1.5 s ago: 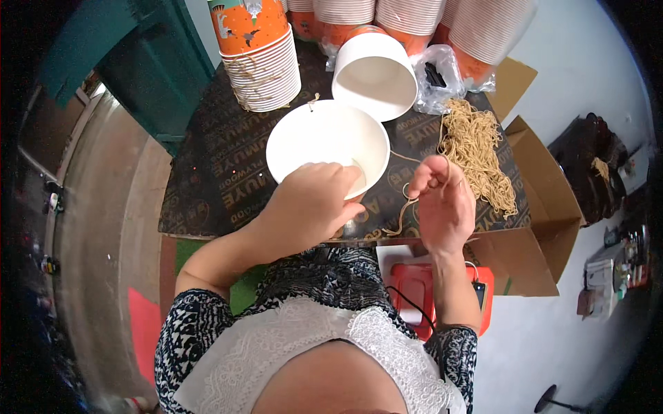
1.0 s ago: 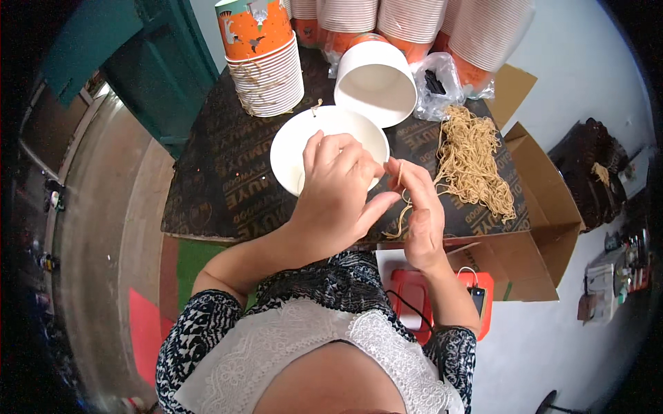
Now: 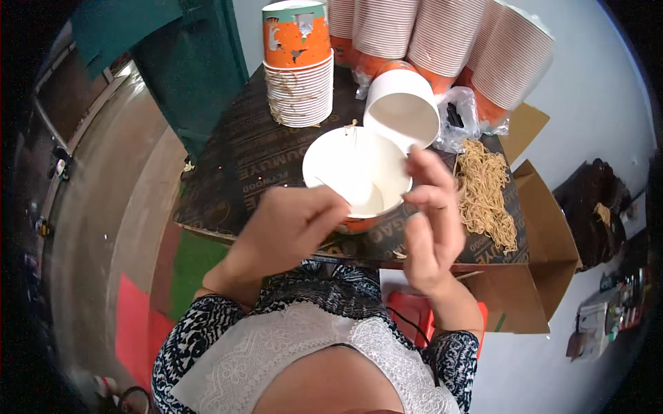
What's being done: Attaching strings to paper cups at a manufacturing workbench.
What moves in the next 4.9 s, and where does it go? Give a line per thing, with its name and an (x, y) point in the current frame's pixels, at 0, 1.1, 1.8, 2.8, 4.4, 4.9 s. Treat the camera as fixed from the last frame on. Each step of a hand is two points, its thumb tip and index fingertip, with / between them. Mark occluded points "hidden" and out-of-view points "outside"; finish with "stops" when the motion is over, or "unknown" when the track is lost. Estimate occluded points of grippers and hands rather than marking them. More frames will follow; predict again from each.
tan string: (363, 201) (369, 188) (377, 194) (383, 192) (397, 205) (386, 196)
left hand: (339, 209)/(340, 208) (351, 223)/(341, 242) (356, 235)/(351, 229) (346, 184)/(345, 184) (377, 221)/(368, 221) (369, 202)/(366, 201)
right hand: (415, 211)/(403, 197) (358, 241)/(358, 235) (368, 238)/(368, 236) (378, 230)/(382, 235) (379, 226)/(384, 228) (383, 224)/(389, 217)

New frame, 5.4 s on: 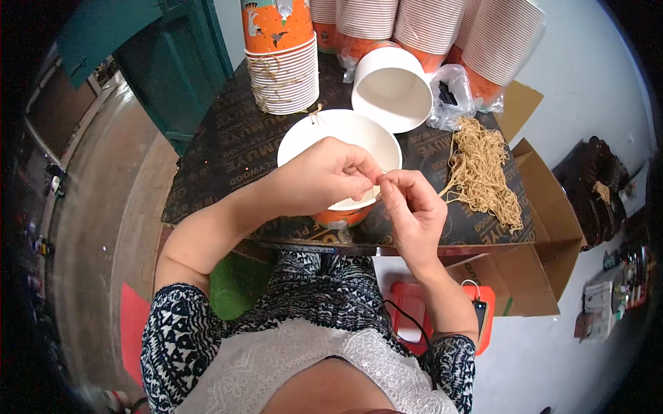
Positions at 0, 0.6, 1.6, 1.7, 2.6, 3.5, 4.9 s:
tan string: (377, 180) (396, 187) (390, 184) (391, 184) (382, 190) (375, 195) (376, 191)
left hand: (369, 187)/(376, 185) (378, 192)/(373, 200) (389, 190)/(378, 206) (390, 190)/(378, 206) (378, 194)/(373, 186) (368, 179)/(360, 185) (369, 177)/(362, 177)
right hand: (381, 187)/(379, 183) (414, 191)/(411, 161) (407, 183)/(408, 171) (400, 190)/(405, 182) (390, 196)/(385, 186) (389, 227)/(393, 222) (383, 204)/(385, 202)

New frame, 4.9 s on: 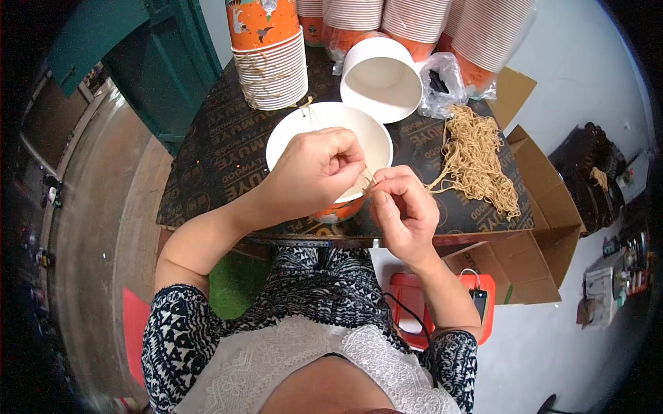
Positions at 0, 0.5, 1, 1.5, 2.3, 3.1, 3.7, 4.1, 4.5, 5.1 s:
orange patterned paper cup: (330, 159) (336, 161) (333, 159) (335, 151) (340, 150) (338, 150) (132, 72) outside outside outside
tan string: (368, 181) (368, 165) (372, 184) (367, 189) (376, 159) (392, 162) (178, 47) hidden hidden hidden
left hand: (359, 167)/(352, 167) (354, 194)/(356, 192) (362, 184)/(362, 181) (356, 179)/(363, 175) (356, 190)/(351, 190) (289, 152)/(269, 161) (165, 40)/(162, 33) outside outside outside
right hand: (375, 194)/(376, 192) (377, 186)/(380, 183) (371, 197)/(372, 193) (373, 194)/(373, 192) (386, 190)/(390, 182) (439, 203)/(433, 196) (461, 196)/(455, 199) (460, 202)/(455, 203) stops

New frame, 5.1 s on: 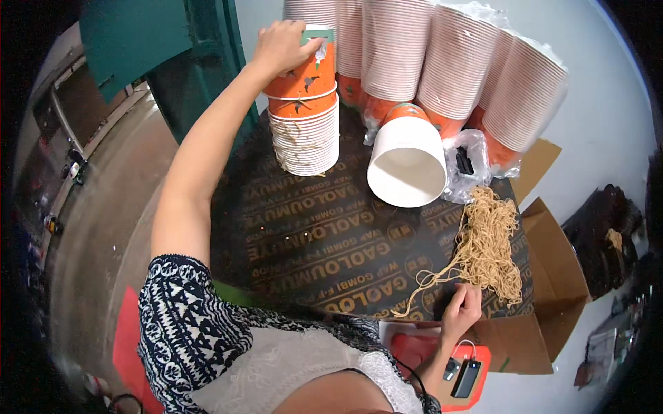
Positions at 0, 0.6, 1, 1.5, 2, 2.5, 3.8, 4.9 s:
orange patterned paper cup: (301, 62) (301, 88) stops
orange patterned paper cup: (406, 175) (406, 175) (410, 173) (410, 176) (407, 185) (424, 185) (364, 207) (356, 242)
left hand: (319, 45)/(301, 35) (361, 121)/(361, 104) (379, 162)/(372, 154) (374, 174)/(367, 170) (373, 174)/(368, 164) (309, 290)/(330, 252) (316, 195)/(333, 178) (340, 211)/(341, 203)
right hand: (464, 288)/(460, 288) (464, 287)/(459, 289) (452, 248)/(454, 243) (441, 188)/(448, 188) (440, 200)/(436, 202) (456, 196)/(446, 204) (457, 203)/(447, 205) (401, 242)/(397, 238)

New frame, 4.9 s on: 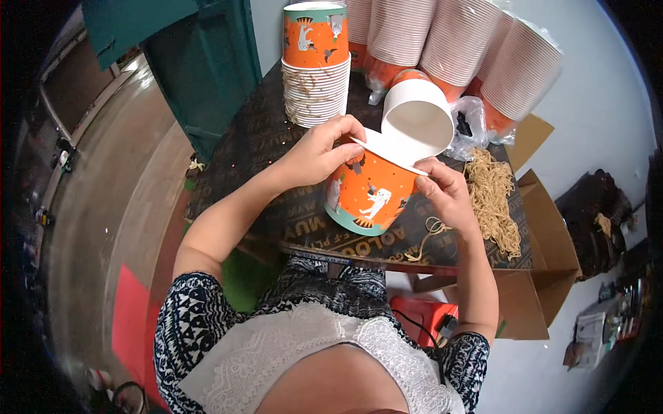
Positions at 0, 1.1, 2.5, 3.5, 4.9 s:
orange patterned paper cup: (373, 183) (383, 171) (374, 167) stops
left hand: (360, 152)/(360, 145) (382, 173)/(384, 168) (257, 134)/(255, 142) (378, 238)/(395, 231) (414, 238)/(411, 233)
right hand: (416, 183)/(410, 180) (401, 189)/(403, 183) (453, 244)/(456, 240) (443, 221)/(446, 218) (416, 249)/(431, 219)

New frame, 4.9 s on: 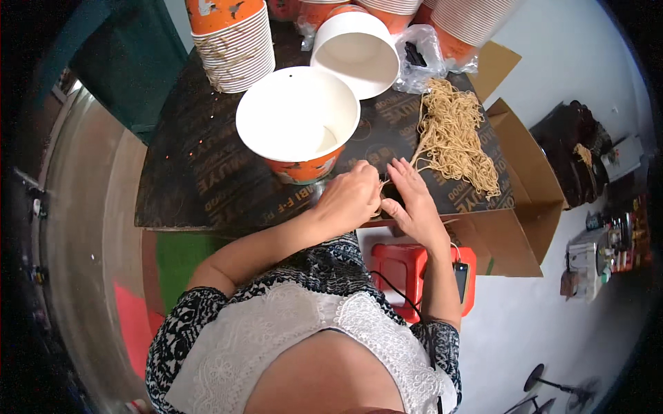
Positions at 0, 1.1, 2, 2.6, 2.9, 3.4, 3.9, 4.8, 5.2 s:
orange patterned paper cup: (298, 123) (298, 123) (298, 123) (298, 123) (303, 128) (303, 140) stops
tan string: (381, 187) (340, 207) (300, 263) (317, 212) (327, 206) (342, 188) (343, 212) (341, 194) (341, 185)
left hand: (373, 191)/(369, 186) (337, 204)/(339, 203) (342, 206)/(322, 214) (318, 210)/(311, 204) (292, 184)/(295, 170) (313, 184)/(315, 171) (323, 207)/(333, 196) (307, 157)/(312, 156) (323, 161)/(325, 160)
right hand: (378, 203)/(392, 167) (375, 207)/(363, 200) (342, 212)/(339, 211) (331, 213)/(331, 214) (340, 206)/(341, 210) (344, 191)/(355, 197) (344, 208)/(349, 211) (341, 194)/(343, 198) (339, 185)/(346, 188)

